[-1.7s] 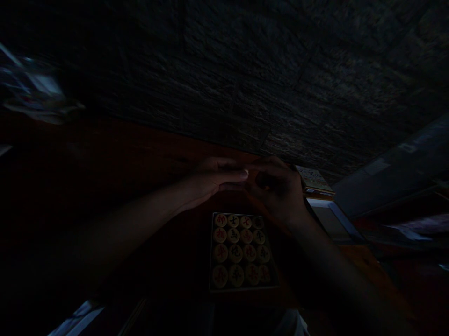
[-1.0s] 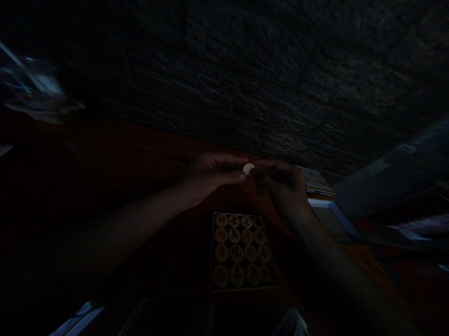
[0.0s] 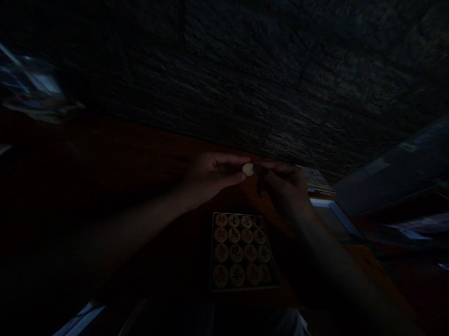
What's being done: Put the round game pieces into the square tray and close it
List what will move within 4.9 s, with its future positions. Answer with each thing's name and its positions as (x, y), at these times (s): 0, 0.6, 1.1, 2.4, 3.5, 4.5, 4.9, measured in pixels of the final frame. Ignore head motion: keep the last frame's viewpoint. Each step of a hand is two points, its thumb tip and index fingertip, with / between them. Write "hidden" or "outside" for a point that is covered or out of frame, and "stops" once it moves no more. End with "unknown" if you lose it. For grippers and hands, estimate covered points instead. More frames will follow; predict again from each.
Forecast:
round wooden game piece: (248, 169) (247, 172) (247, 169) (247, 170) (244, 168) (244, 174) (254, 182)
left hand: (254, 176)/(252, 161) (253, 170)/(253, 165) (253, 168)/(251, 160) (250, 162)/(251, 170) (247, 170)/(243, 165) (249, 169)/(240, 171) (239, 159)/(239, 169)
right hand: (253, 169)/(253, 167) (246, 174)/(249, 170) (248, 173)/(249, 167) (246, 176)/(246, 170) (249, 179)/(240, 173) (246, 184)/(239, 171) (253, 192)/(250, 185)

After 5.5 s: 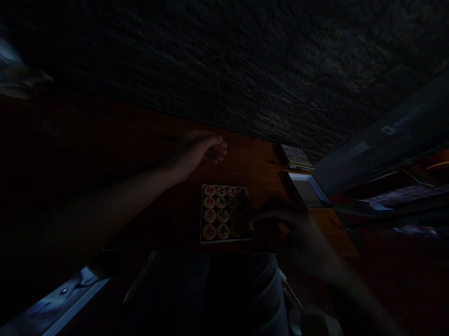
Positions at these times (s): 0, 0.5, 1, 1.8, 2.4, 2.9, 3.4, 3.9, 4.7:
square tray of game pieces: (227, 213) (227, 213) (227, 213) (228, 212) (224, 203) (215, 176) (215, 171) stops
left hand: (225, 135)/(225, 147) (224, 134)/(225, 147) (222, 136)/(225, 148) (211, 127)/(215, 133) (201, 104)/(199, 110) (197, 198)/(202, 145) (201, 197)/(202, 145) (169, 138)/(167, 142) (165, 155)/(150, 159)
right hand: (259, 233)/(252, 223) (252, 240)/(250, 225) (256, 235)/(249, 229) (243, 245)/(248, 182) (235, 229)/(232, 176) (224, 198)/(223, 155) (225, 198)/(228, 151) (260, 155)/(255, 165) (250, 164)/(252, 170)

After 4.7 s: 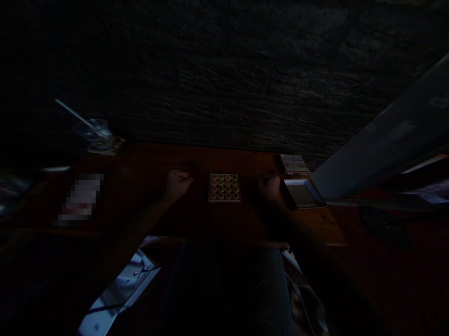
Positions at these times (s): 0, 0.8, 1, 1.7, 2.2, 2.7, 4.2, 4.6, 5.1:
square tray of game pieces: (224, 188) (224, 188) (224, 188) (224, 188) (224, 188) (225, 199) hidden hidden hidden
square printed box lid: (304, 193) (301, 189) (283, 176) (243, 179) (226, 180) (225, 184) (224, 185) (227, 178) (228, 184)
left hand: (191, 178)/(183, 184) (218, 169)/(213, 177) (226, 174)/(224, 176) (228, 182)/(229, 177) (213, 177)/(215, 170) (212, 182)/(213, 174) (212, 177)/(212, 167) (220, 163)/(218, 166) (223, 166)/(221, 172)
right hand: (253, 175)/(255, 179) (293, 201)/(292, 202) (284, 191)/(282, 196) (266, 182)/(263, 177) (242, 182)/(240, 189) (240, 187)/(235, 192) unknown

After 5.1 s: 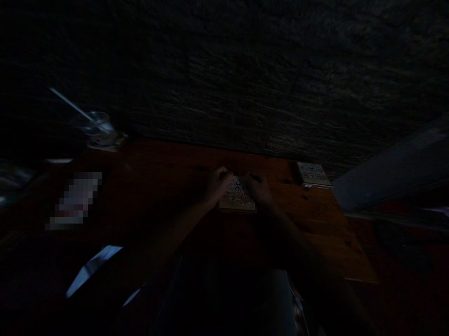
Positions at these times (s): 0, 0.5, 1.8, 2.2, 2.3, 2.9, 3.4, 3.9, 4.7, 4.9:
square printed box lid: (237, 193) (236, 194) (239, 188) (237, 182) (237, 182) (239, 180) (239, 180) (239, 180) (240, 185) (240, 188)
left hand: (232, 172)/(230, 179) (234, 171)/(232, 179) (233, 170)/(234, 174) (230, 168)/(231, 172) (232, 170)/(233, 173) (236, 171)/(234, 174) (237, 173)/(234, 175) (237, 174)/(233, 174) (235, 173)/(232, 166) (235, 175)/(232, 172)
right hand: (241, 175)/(242, 179) (242, 172)/(240, 178) (247, 167)/(246, 177) (242, 173)/(241, 183) (241, 173)/(242, 184) (241, 173)/(241, 178) (236, 177)/(239, 184) (239, 176)/(240, 181) (243, 171)/(247, 168) (242, 173)/(246, 175)

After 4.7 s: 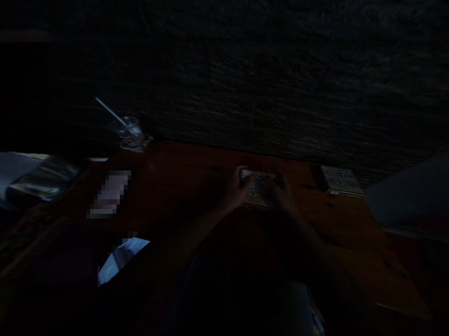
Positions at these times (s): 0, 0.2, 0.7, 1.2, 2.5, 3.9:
right hand: (262, 174)/(265, 171) (261, 176)/(264, 179) (259, 178)/(261, 177) (264, 177)/(262, 179) (259, 179)/(252, 185) (259, 177)/(259, 178)

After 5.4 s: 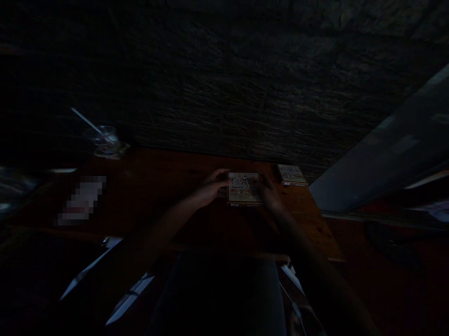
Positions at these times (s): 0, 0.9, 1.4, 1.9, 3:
square printed box lid: (245, 188) (255, 195) (251, 194) (275, 200) (300, 199)
left hand: (232, 181)/(231, 171) (248, 198)/(241, 186) (246, 204)/(236, 179) (265, 205)/(262, 191) (294, 207)/(299, 192)
right hand: (252, 179)/(252, 173) (261, 204)/(265, 194) (259, 202)/(260, 197) (284, 209)/(283, 201) (305, 207)/(307, 205)

